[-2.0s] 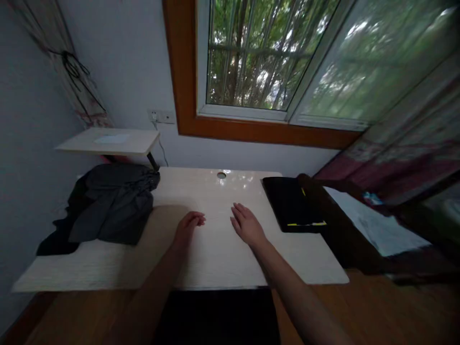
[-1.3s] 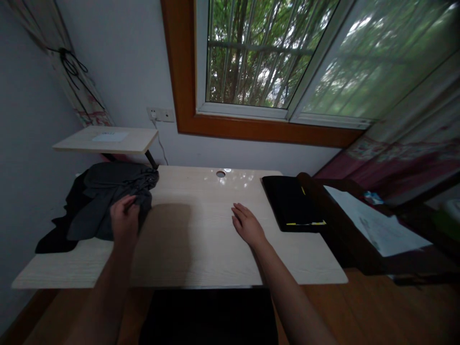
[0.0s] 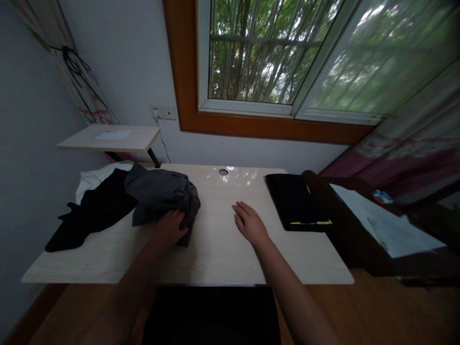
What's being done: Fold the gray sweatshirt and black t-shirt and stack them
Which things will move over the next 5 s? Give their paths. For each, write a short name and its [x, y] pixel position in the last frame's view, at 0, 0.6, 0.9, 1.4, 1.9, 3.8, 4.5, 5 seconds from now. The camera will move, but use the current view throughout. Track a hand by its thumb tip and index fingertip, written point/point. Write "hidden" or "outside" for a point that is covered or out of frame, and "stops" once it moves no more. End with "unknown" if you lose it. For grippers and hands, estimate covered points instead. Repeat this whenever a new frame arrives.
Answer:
gray printed sweatshirt: [164, 196] [210, 211] [230, 211] [245, 196] [231, 209] [219, 206] [220, 218] [217, 218]
left hand: [184, 226]/[186, 218] [221, 243]/[224, 235] [202, 219]/[208, 207] [205, 222]/[210, 206] [202, 224]/[206, 204] [186, 215]/[179, 198] unknown
right hand: [238, 217]/[233, 206] [241, 225]/[232, 214] [253, 211]/[248, 206] [265, 202]/[253, 208] [237, 219]/[247, 236] unknown

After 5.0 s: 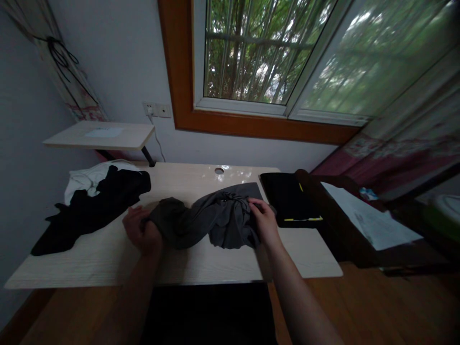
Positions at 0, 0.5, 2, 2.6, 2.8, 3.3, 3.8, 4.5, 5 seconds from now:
gray printed sweatshirt: [214, 217] [220, 213] [215, 214] [201, 228] [202, 227] [217, 228] [220, 223] stops
black t-shirt: [91, 209] [91, 209] [91, 209] [91, 209] [91, 209] [91, 209] [91, 209] [103, 201] [113, 202]
white garment: [84, 180] [84, 180] [84, 180] [84, 180] [84, 180] [84, 180] [84, 180] [84, 180] [67, 192]
left hand: [152, 220]/[151, 216] [209, 225]/[214, 210] [164, 205]/[159, 196] [187, 215]/[185, 209] [196, 213]/[190, 202] [226, 214]/[230, 203] [179, 192]/[181, 182] [101, 195]/[97, 189] [103, 184]/[78, 174]
right hand: [251, 204]/[250, 201] [230, 220]/[238, 219] [242, 215]/[241, 204] [217, 230]/[213, 229] [222, 215]/[217, 220] [233, 227]/[231, 221] [238, 221]/[239, 215] stops

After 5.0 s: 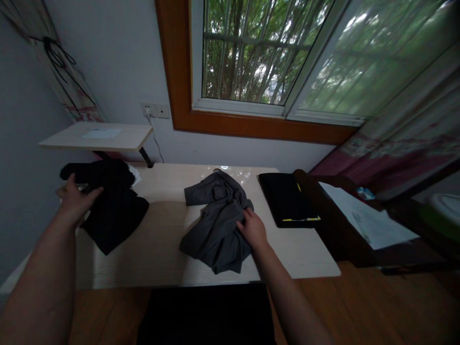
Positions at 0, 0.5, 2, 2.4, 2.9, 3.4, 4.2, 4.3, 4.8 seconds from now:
gray printed sweatshirt: [218, 223] [217, 223] [197, 228] [196, 229] [200, 236] stops
white garment: [63, 194] [75, 201] stops
left hand: [100, 186]/[74, 175] [186, 217]/[187, 204] [196, 217]/[198, 200] [197, 216]/[200, 197] [205, 214]/[209, 209] [192, 196]/[194, 202] [181, 189]/[183, 187] [179, 190]/[181, 185] [179, 231]/[186, 206]
right hand: [238, 221]/[239, 216] [237, 220]/[239, 214] [237, 205]/[240, 192] [224, 205]/[222, 193] [237, 210]/[236, 205] [244, 204]/[244, 194] [268, 191]/[271, 183] [269, 189]/[274, 181] [244, 207]/[243, 207]

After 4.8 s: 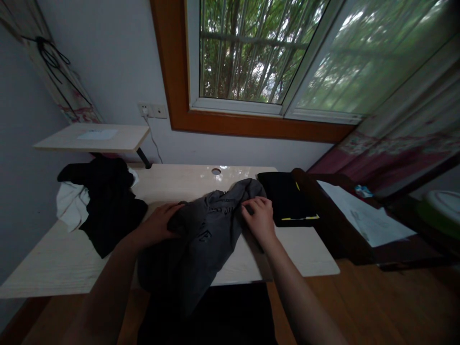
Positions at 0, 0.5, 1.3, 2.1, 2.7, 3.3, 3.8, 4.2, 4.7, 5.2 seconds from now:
gray printed sweatshirt: [201, 240] [198, 234] [203, 235] [204, 233] [207, 234] [208, 234] [202, 242] [202, 242] [197, 252] [197, 253]
left hand: [178, 233]/[184, 207] [134, 187]/[135, 185] [175, 214]/[179, 213] [165, 224]/[171, 213] [184, 241]/[189, 241] [176, 230]/[171, 238] [168, 231]/[168, 235] [177, 224]/[180, 220] [157, 235]/[153, 245] [170, 205]/[171, 197]
right hand: [243, 207]/[242, 207] [237, 225]/[234, 215] [248, 218]/[244, 212] [248, 208]/[245, 198] [247, 197]/[242, 189] [253, 214]/[247, 211] [246, 221]/[238, 221] [230, 222]/[227, 221] [246, 215]/[242, 216] [254, 214]/[258, 205]

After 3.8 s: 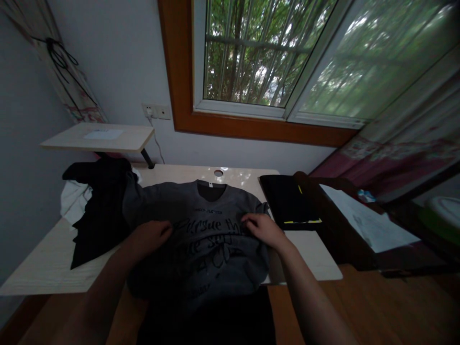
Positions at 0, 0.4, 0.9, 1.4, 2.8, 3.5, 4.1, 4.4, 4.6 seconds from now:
gray printed sweatshirt: [204, 243] [204, 244] [199, 253] [199, 254] [203, 245] [205, 247] [205, 246] [206, 242] [205, 242]
left hand: [171, 231]/[170, 236] [179, 225]/[182, 221] [159, 235]/[155, 245] [172, 206]/[174, 197] [188, 202]/[188, 194] [191, 202]/[192, 192] [182, 195]/[181, 187] [183, 192]/[181, 183] [183, 192]/[181, 182]
right hand: [248, 224]/[241, 223] [232, 224]/[229, 222] [248, 218]/[245, 218] [257, 216]/[260, 207] [297, 195]/[301, 194] [222, 203]/[223, 193] [226, 196]/[230, 188] [228, 192]/[230, 184] [231, 193]/[231, 184]

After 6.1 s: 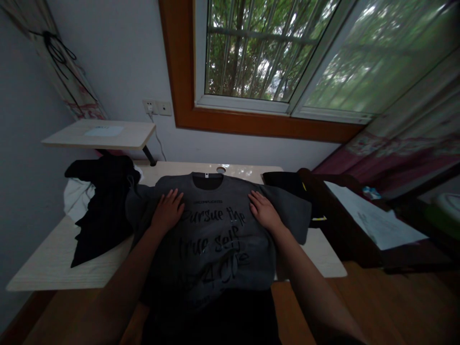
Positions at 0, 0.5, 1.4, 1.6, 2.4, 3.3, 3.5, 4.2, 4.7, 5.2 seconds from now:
gray printed sweatshirt: [210, 240] [209, 240] [208, 237] [208, 236] stops
left hand: [183, 205]/[183, 195] [172, 205]/[174, 198] [172, 193]/[171, 185] [172, 190]/[171, 181] [172, 184]/[172, 177] [164, 206]/[169, 198] [163, 206]/[168, 199] [163, 203]/[168, 195] [164, 203]/[169, 195] [170, 210]/[174, 201]
right hand: [252, 205]/[249, 196] [254, 210]/[251, 200] [255, 195]/[256, 189] [254, 193]/[255, 187] [250, 185]/[251, 179] [246, 205]/[245, 200] [253, 209]/[251, 203] [261, 215]/[266, 208] [261, 220]/[268, 210] [248, 212]/[246, 207]

